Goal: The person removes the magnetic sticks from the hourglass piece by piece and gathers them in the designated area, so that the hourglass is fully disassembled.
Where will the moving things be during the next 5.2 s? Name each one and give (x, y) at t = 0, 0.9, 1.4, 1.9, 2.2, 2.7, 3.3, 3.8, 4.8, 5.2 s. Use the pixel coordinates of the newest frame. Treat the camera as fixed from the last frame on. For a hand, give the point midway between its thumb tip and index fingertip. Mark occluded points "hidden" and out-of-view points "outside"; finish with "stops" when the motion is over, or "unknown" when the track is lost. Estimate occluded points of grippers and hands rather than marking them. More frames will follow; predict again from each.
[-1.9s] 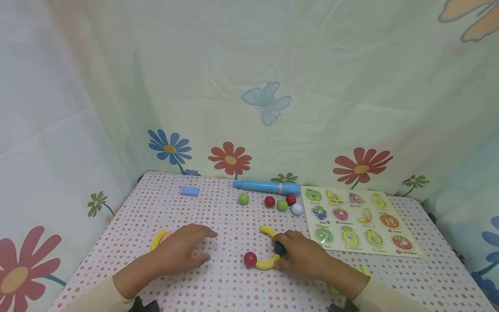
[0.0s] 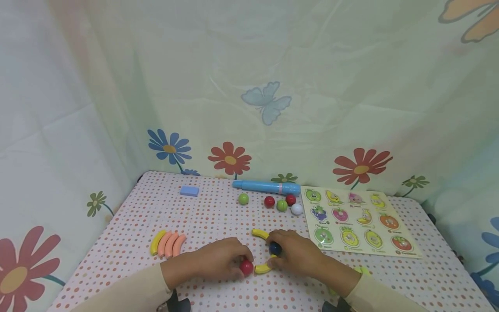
red magnetic ball: (246, 268) (230, 200) (232, 193) stops
yellow curved magnetic stick: (263, 269) (263, 268) (263, 268) (263, 268) (262, 268) (255, 264) (250, 261) (248, 259) (243, 257) (234, 253)
dark blue magnetic ball: (275, 248) (275, 248) (276, 248) (275, 249) (276, 249) (271, 252) (264, 256) (262, 261) stops
left hand: (259, 268) (241, 201) (243, 193) (244, 193) (241, 193) (250, 213) (263, 263) (264, 264) (259, 260) (251, 253)
right hand: (278, 255) (277, 253) (277, 252) (277, 252) (277, 253) (280, 254) (274, 260) (272, 263) stops

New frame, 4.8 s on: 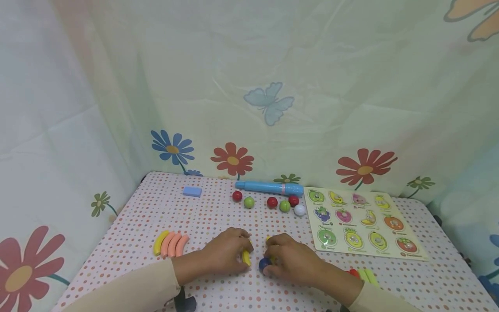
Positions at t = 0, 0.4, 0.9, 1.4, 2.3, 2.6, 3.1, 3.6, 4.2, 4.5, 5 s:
yellow curved magnetic stick: (246, 257) (237, 254) (203, 243) (165, 236) (151, 242) stops
dark blue magnetic ball: (264, 265) (265, 265) (264, 265) (265, 265) (265, 264) (265, 265) (265, 266) (265, 266) (266, 267) (262, 259) (251, 226)
left hand: (262, 261) (254, 254) (218, 245) (182, 238) (167, 244) (172, 232) (222, 243) (269, 266) (277, 270) (273, 261) (263, 227)
right hand: (275, 266) (275, 267) (275, 267) (275, 266) (276, 267) (276, 267) (280, 261) (280, 248) stops

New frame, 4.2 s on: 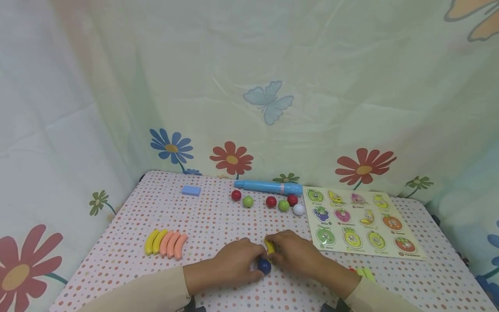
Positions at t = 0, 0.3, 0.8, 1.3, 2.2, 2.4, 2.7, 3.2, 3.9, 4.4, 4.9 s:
dark blue magnetic ball: (264, 266) (260, 258) (250, 225) (239, 206) (236, 203) stops
yellow curved magnetic stick: (270, 247) (270, 247) (269, 248) (270, 248) (270, 248) (270, 248) (271, 249) (271, 250) (281, 250) (284, 252) hidden
left hand: (275, 269) (271, 260) (261, 226) (250, 208) (246, 204) (245, 203) (245, 200) (262, 229) (274, 249) (294, 249) unknown
right hand: (277, 249) (278, 249) (277, 250) (278, 250) (278, 250) (278, 250) (279, 250) (275, 253) (293, 254) (302, 255) unknown

